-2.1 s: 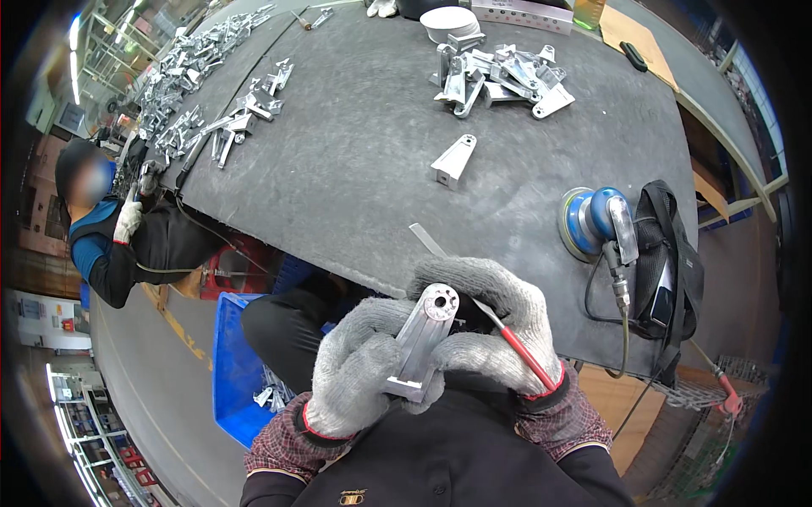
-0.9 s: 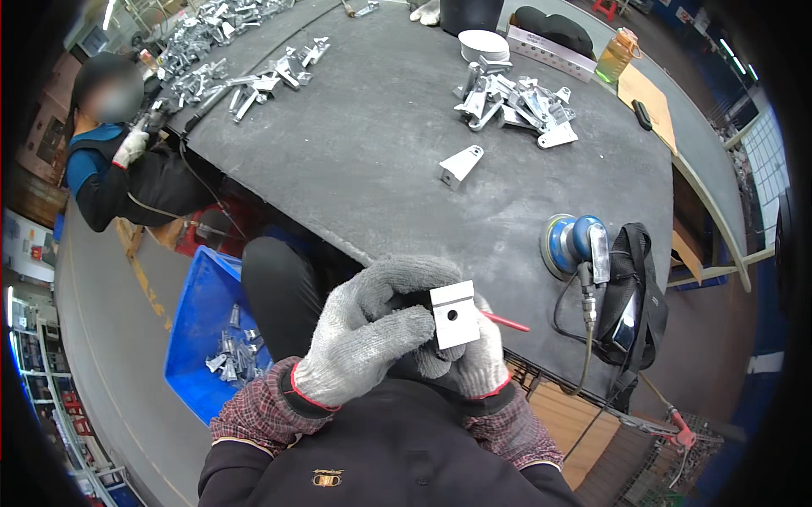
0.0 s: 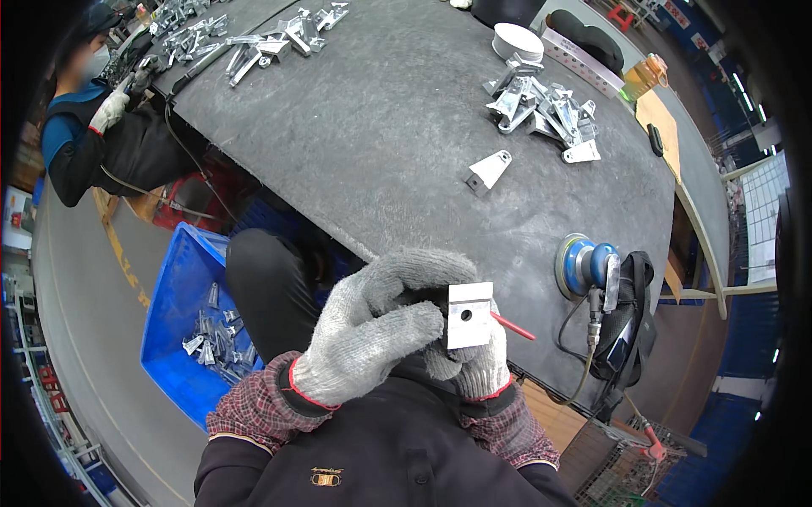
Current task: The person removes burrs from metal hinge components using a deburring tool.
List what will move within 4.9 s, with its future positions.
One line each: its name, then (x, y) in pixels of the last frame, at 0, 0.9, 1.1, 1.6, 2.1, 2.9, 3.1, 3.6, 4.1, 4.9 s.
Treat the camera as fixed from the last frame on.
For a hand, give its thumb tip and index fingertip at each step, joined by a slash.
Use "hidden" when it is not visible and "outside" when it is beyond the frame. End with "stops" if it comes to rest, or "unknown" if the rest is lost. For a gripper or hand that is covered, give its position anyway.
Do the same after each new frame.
red-handled deburring tool: (491, 314) (529, 287) (534, 276) (493, 306) (510, 309) (492, 294) (494, 294) (497, 285) (507, 273) (469, 243)
tapered silver metal hinge part: (467, 316) (209, 274) hidden hidden hidden hidden hidden hidden hidden hidden
tapered silver metal hinge part: (488, 171) (488, 171) (488, 171) (488, 171) (424, 219) (424, 232) (424, 234) (420, 228) (417, 226) (413, 232)
left hand: (432, 313)/(457, 264) (248, 286)/(219, 277) (218, 310)/(186, 292) (476, 192)/(459, 155) (404, 235)/(436, 200) (406, 246)/(433, 219) (405, 247)/(430, 219) (397, 245)/(437, 208) (399, 232)/(428, 202) (393, 237)/(412, 204)
right hand: (469, 292)/(441, 275) (473, 235)/(459, 221) (477, 241)/(466, 230) (468, 286)/(470, 276) (479, 291)/(486, 283) (457, 283)/(458, 267) (457, 285)/(457, 267) (456, 274)/(456, 258) (468, 255)/(474, 245) (430, 233)/(434, 224)

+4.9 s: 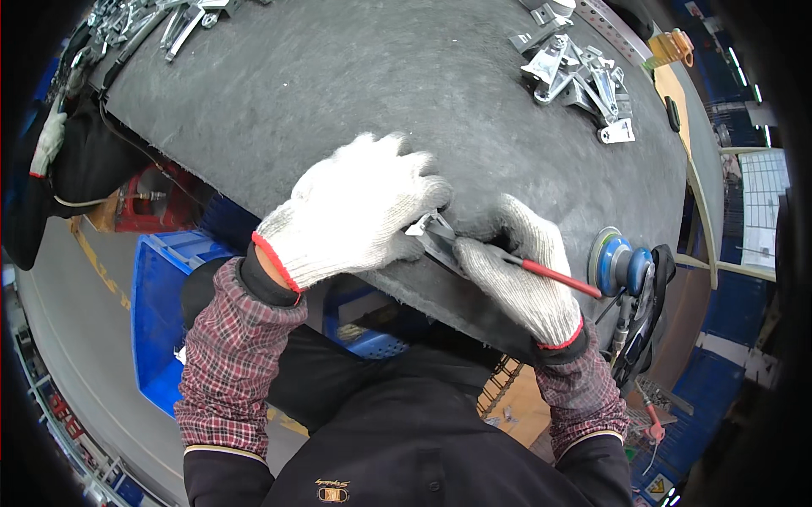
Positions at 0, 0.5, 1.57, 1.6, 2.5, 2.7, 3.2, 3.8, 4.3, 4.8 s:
red-handled deburring tool: (513, 260) (547, 280) (529, 350) (527, 354) (492, 341) (518, 348) (538, 339) (527, 325) (523, 329) (524, 334)
tapered silver metal hinge part: (438, 241) (445, 241) (155, 224) (141, 263) hidden hidden hidden hidden hidden hidden
tapered silver metal hinge part: (617, 132) (617, 132) (617, 132) (617, 132) (573, 118) (557, 114) (511, 172) (454, 240) (448, 249) (450, 250)
left hand: (406, 240)/(429, 197) (413, 240)/(436, 194) (189, 200)/(168, 222) (146, 224)/(136, 252) (580, 85)/(591, 76) (526, 116)/(562, 102) (476, 226)/(475, 190) (433, 246)/(474, 215) (428, 263)/(458, 219) (425, 263)/(454, 219)
right hand: (463, 246)/(465, 231) (495, 264)/(500, 253) (499, 324)/(509, 322) (500, 333)/(509, 328) (479, 329)/(484, 318) (498, 331)/(504, 320) (515, 322)/(522, 316) (490, 298)/(497, 284) (484, 304)/(490, 289) (488, 307)/(492, 289)

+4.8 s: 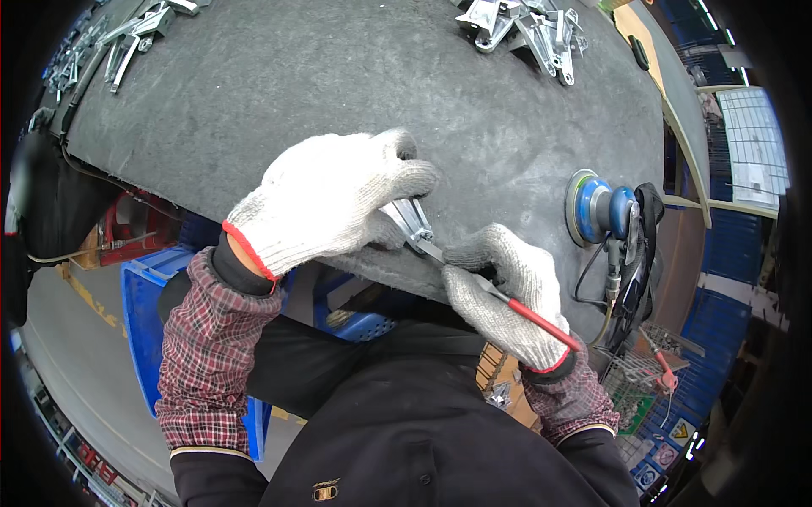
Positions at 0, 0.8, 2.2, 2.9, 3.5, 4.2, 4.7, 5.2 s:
red-handled deburring tool: (500, 295) (489, 246) (467, 232) (500, 260) (498, 255) (498, 252) (497, 256) (512, 267)
tapered silver metal hinge part: (409, 218) (403, 207) (383, 216) (408, 226) stops
left hand: (385, 236)/(407, 185) (368, 214)/(405, 152) (369, 222)/(374, 182) (387, 236)/(398, 200) (391, 238)/(403, 198) (396, 240)/(409, 195) stops
right hand: (455, 271)/(457, 252) (433, 228)/(434, 206) (414, 224)/(411, 205) (448, 249)/(447, 232) (447, 250)/(452, 232) (445, 247)/(450, 229) (442, 248)/(449, 232) (455, 259)/(461, 239)

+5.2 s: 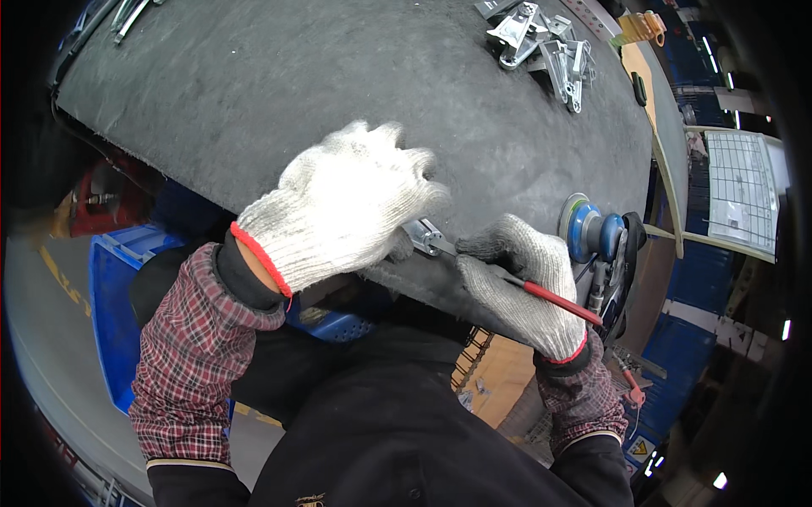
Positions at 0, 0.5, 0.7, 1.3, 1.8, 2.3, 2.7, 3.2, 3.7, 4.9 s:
red-handled deburring tool: (515, 280) (512, 283) (515, 283) (518, 281) (503, 273) (552, 312) (498, 325) (493, 329) (534, 286) (517, 278)
tapered silver metal hinge part: (419, 232) (417, 232) (416, 232) (417, 233) (417, 231) (381, 199) hidden hidden hidden hidden
tapered silver metal hinge part: (556, 71) (556, 71) (556, 71) (556, 71) (556, 71) (556, 71) (556, 71) (544, 65) (402, 223) (433, 236)
left hand: (402, 243)/(419, 200) (391, 240)/(411, 201) (392, 242)/(412, 200) (387, 238)/(409, 199) (389, 238)/(404, 198) (360, 213)/(357, 176) (120, 292)/(95, 220) (521, 85)/(534, 81) (363, 218)/(410, 148) (409, 248)/(427, 209)
right hand: (461, 268)/(467, 248) (461, 270)/(467, 251) (463, 268)/(471, 251) (464, 267)/(472, 250) (454, 255)/(458, 241) (513, 275)/(515, 276) (476, 300)/(491, 288) (474, 303)/(485, 297) (488, 264)/(495, 257) (466, 262)/(472, 246)

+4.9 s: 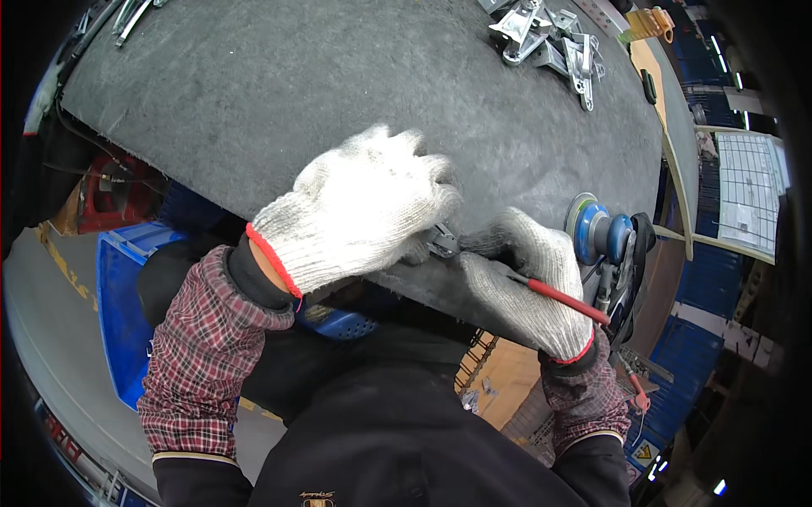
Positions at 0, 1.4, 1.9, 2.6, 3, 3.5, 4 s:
red-handled deburring tool: (518, 279) (526, 286) (529, 286) (502, 317) (476, 316) (491, 315) (536, 307)
tapered silver metal hinge part: (433, 234) (435, 234) (436, 238) (141, 386) hidden hidden hidden
tapered silver metal hinge part: hidden hidden hidden hidden hidden (415, 29) (422, 221)
left hand: (409, 246)/(427, 207) (414, 247)/(423, 210) (417, 249)/(425, 212) (106, 343)/(92, 334) (565, 77)/(571, 36) (373, 92)/(403, 74) (398, 207)/(448, 156)
right hand: (465, 262)/(472, 245) (475, 266)/(480, 250) (478, 262)/(488, 251) (480, 286)/(490, 280) (458, 291)/(471, 276) (476, 285)/(485, 278) (493, 280)/(499, 269)

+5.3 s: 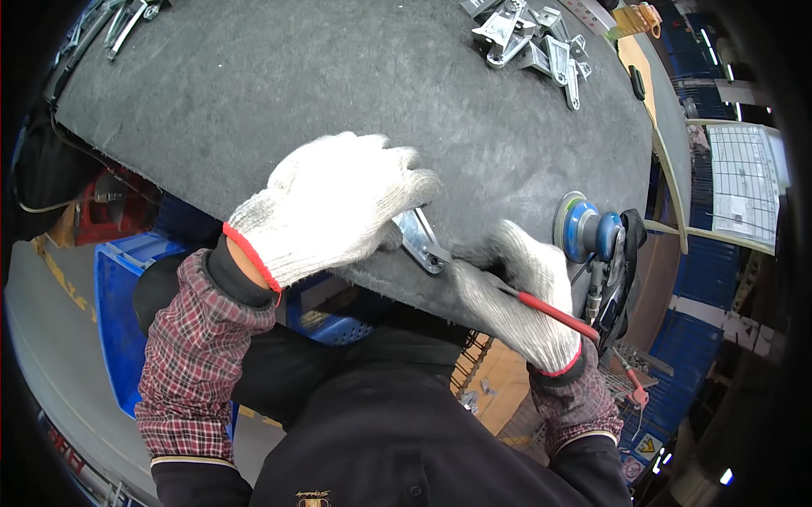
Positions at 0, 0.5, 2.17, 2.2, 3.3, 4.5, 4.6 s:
red-handled deburring tool: (511, 290) (511, 282) (487, 259) (489, 260) (509, 282) (492, 313) (494, 313)
tapered silver metal hinge part: hidden hidden hidden hidden hidden (479, 29) (443, 43)
left hand: (387, 233)/(412, 194) (391, 231)/(420, 189) (384, 231)/(411, 189) (384, 232)/(411, 189) (381, 235)/(407, 184) (488, 53)/(461, 29) (454, 60)/(443, 32)
right hand: (458, 273)/(468, 258) (456, 269)/(464, 254) (437, 244)/(441, 225) (436, 244)/(439, 225) (459, 258)/(464, 250) (469, 291)/(479, 278) (467, 290)/(476, 278)

